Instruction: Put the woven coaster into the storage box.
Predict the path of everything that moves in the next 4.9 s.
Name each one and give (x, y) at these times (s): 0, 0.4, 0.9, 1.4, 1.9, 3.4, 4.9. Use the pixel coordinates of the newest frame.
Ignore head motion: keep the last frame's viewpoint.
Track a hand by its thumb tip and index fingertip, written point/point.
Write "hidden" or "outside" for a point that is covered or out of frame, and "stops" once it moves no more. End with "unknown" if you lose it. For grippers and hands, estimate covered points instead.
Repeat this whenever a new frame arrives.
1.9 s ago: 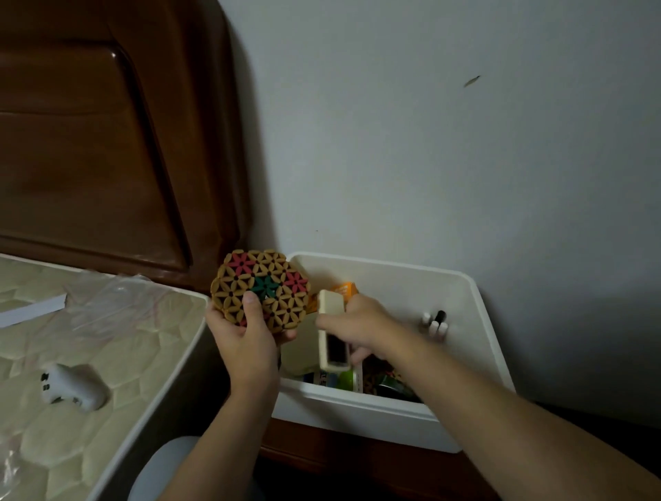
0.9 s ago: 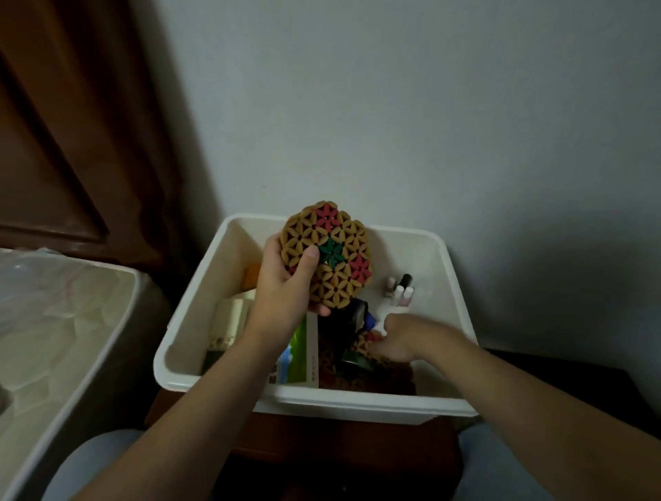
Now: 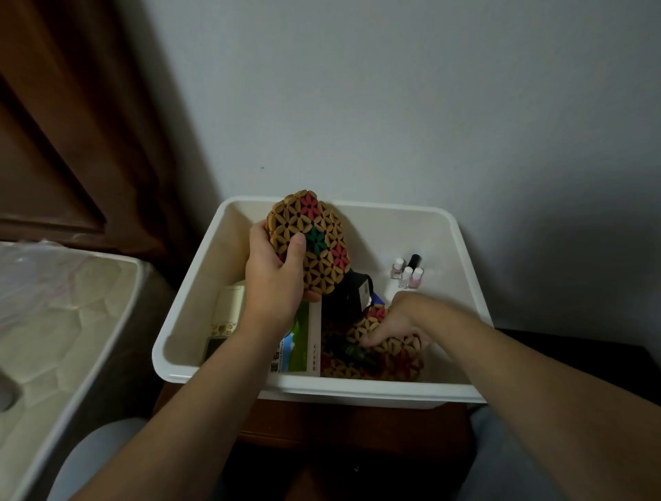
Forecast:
woven flower-pattern coaster: (309, 243) (305, 243) (290, 239) (241, 241) (248, 238) (261, 234) (284, 285)
woven flower-pattern coaster: (384, 347) (401, 339) (451, 260) (286, 317) (273, 326) (253, 351) (354, 339)
left hand: (296, 234)/(283, 221) (293, 234)/(279, 222) (274, 230)/(261, 223) (233, 264)/(237, 247) (228, 258)/(248, 246) (220, 247)/(284, 252) (248, 267)/(259, 251)
right hand: (359, 344)/(394, 317) (388, 328)/(407, 292) (435, 239)/(445, 234) (344, 285)/(336, 269) (348, 290)/(351, 257) (345, 289)/(342, 256) (369, 268)/(362, 265)

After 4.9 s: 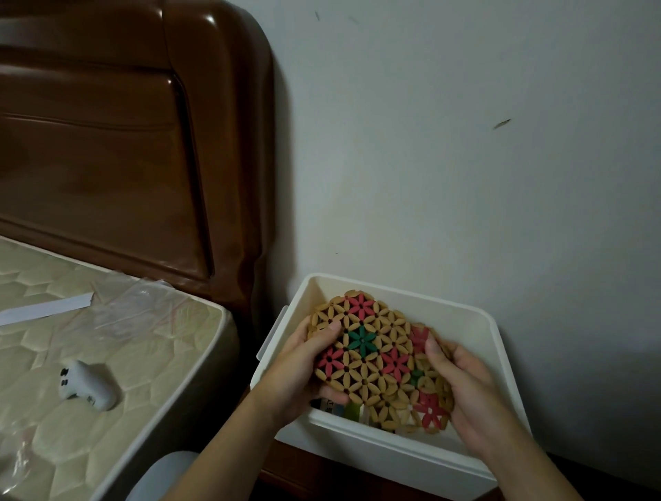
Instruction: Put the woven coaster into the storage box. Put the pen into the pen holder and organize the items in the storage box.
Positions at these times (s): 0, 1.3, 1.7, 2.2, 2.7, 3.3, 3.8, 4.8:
woven flower-pattern coaster: (362, 345) (369, 357) (452, 300) (467, 314) (472, 318) (467, 389) (443, 419) (429, 426)
woven flower-pattern coaster: (424, 382) (386, 351) (456, 298) (456, 315) (460, 319) (463, 400) (445, 436) (431, 441)
black mesh pen holder: (403, 376) (403, 376) (403, 376) (403, 376) (403, 376) (402, 357) (397, 368) (393, 356)
left hand: (344, 327)/(344, 317) (359, 326)/(360, 321) (415, 283)/(409, 283) (447, 295)/(432, 279) (451, 300)/(432, 281) (398, 347)/(415, 327) (392, 390)/(413, 340) (387, 382)/(397, 331)
right hand: (423, 346)/(416, 343) (374, 303)/(389, 295) (472, 261)/(464, 264) (517, 265)/(479, 275) (484, 290)/(464, 282) (443, 373)/(442, 355) (424, 410)/(420, 392) (436, 424)/(429, 394)

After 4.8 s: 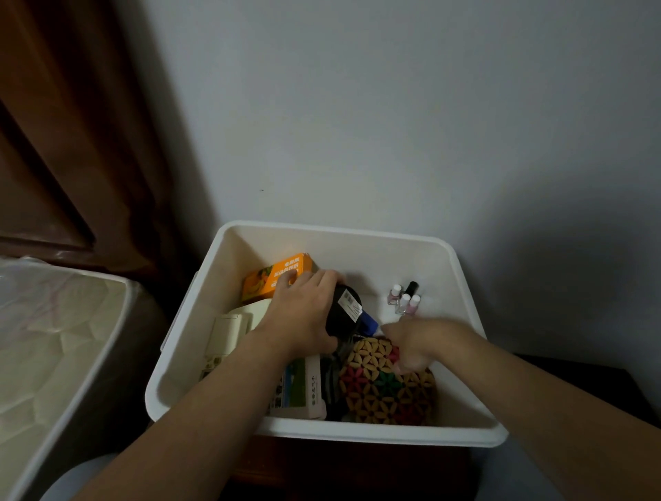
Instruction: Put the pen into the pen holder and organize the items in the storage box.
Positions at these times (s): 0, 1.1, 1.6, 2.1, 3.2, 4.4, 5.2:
woven flower-pattern coaster: (387, 383) (359, 393) stops
black mesh pen holder: (342, 310) (331, 245) (206, 260) (196, 258) (191, 259) stops
orange carton: (275, 278) (275, 278) (275, 278) (279, 272) (399, 374) hidden hidden
white and green carton: (301, 386) (301, 386) (301, 386) (301, 386) (308, 345) (365, 332) (365, 332)
pale green square case: (254, 315) (254, 315) (254, 315) (254, 315) (254, 315) (268, 344) (399, 384)
left hand: (338, 341)/(344, 280) (319, 266)/(311, 252) (256, 285)/(192, 242) (247, 278)/(188, 242) (242, 274)/(183, 246) (237, 273)/(179, 247) (243, 275)/(185, 245)
right hand: (394, 371)/(385, 338) (366, 244)/(359, 234) (309, 260)/(326, 245) (274, 266)/(297, 268) (317, 306)/(322, 292) (267, 318)/(269, 306) (301, 327)/(298, 328)

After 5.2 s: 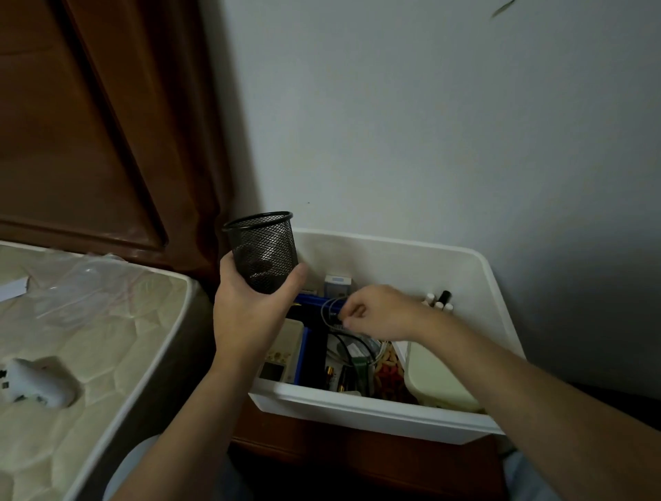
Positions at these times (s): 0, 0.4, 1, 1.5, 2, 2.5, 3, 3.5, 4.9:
black mesh pen holder: (262, 251) (253, 249) (251, 250) (257, 251) (257, 252) (298, 269) (312, 303) (309, 296) (269, 282)
blue pens: (317, 303) (317, 303) (301, 294) (313, 300) (320, 283) (414, 231) (305, 257) (278, 297) (226, 286)
beige charging cable: (336, 318) (336, 318) (336, 318) (336, 318) (336, 318) (336, 318) (336, 318) (336, 318) (353, 246)
left hand: (303, 267)/(255, 243) (294, 262)/(250, 241) (291, 261)/(249, 242) (297, 264)/(252, 242) (297, 264)/(251, 242) (331, 297)/(285, 255) (347, 332)/(304, 280) (342, 325)/(293, 275) (312, 302)/(272, 267)
right hand: (343, 322)/(339, 323) (313, 329)/(313, 296) (331, 328)/(326, 300) (348, 317)/(345, 306) (339, 303)/(344, 294) (410, 232)/(389, 255) (302, 266)/(314, 270) (321, 237)/(323, 223) (398, 189)/(370, 208)

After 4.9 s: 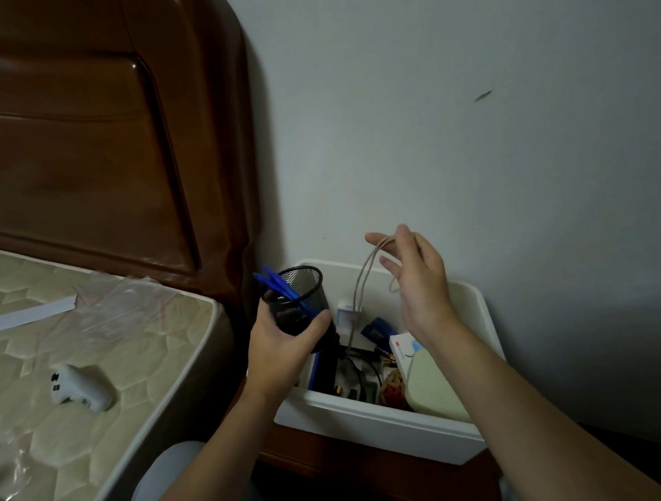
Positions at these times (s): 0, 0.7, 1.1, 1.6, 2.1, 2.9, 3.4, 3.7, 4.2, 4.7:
black mesh pen holder: (296, 301) (375, 286) (298, 241) (279, 270) (274, 279) (274, 279) (274, 279) (275, 278) (285, 283) (305, 297)
blue pens: (286, 290) (366, 264) (276, 227) (255, 261) (244, 274) (245, 273) (249, 273) (247, 272) (263, 272) (286, 279)
beige charging cable: (365, 274) (416, 194) (341, 218) (284, 319) (296, 315) (296, 318) (297, 318) (297, 319) (289, 327) hidden
left hand: (330, 318)/(299, 289) (396, 289)/(395, 272) (314, 229)/(312, 233) (293, 261)/(273, 252) (285, 268)/(267, 260) (287, 267)/(268, 259) (288, 268)/(269, 261) (287, 270)/(269, 260) (293, 277)/(284, 266) (315, 287)/(310, 275)
right hand: (401, 230)/(379, 244) (459, 166)/(440, 170) (400, 250)/(383, 264) (323, 331)/(320, 320) (323, 342)/(320, 326) (363, 331)/(354, 317) (339, 327)/(350, 334) (320, 350)/(320, 349) (345, 286)/(322, 271) (329, 289)/(302, 247)

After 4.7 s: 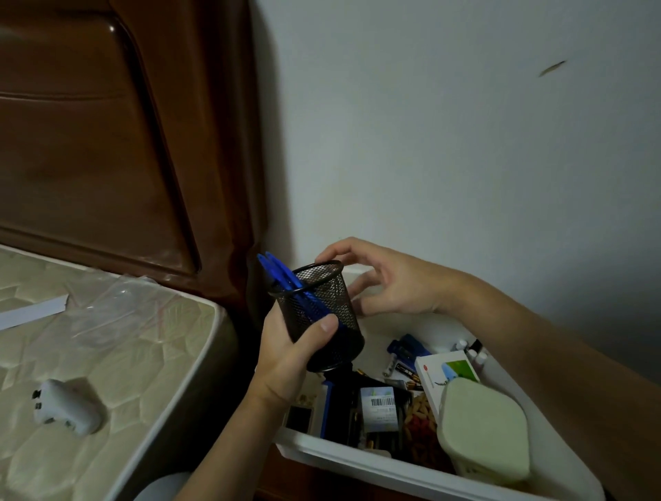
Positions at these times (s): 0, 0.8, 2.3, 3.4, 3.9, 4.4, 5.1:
black mesh pen holder: (318, 316) (332, 288) (335, 333) stops
blue pens: (296, 291) (317, 258) (329, 316) stops
beige charging cable: hidden hidden (283, 296) (536, 266) (506, 226) (499, 237) (464, 321)
left hand: (334, 313)/(325, 292) (344, 283)/(310, 241) (219, 282)/(226, 259) (467, 322)/(481, 359) (510, 326)/(503, 339) (522, 348)/(504, 334) (427, 283)/(433, 342)
right hand: (350, 311)/(317, 260) (353, 288)/(356, 277) (363, 327)/(365, 303) (584, 285)/(565, 311) (530, 267)/(511, 304) (503, 287)/(499, 278) (485, 335)/(479, 362)

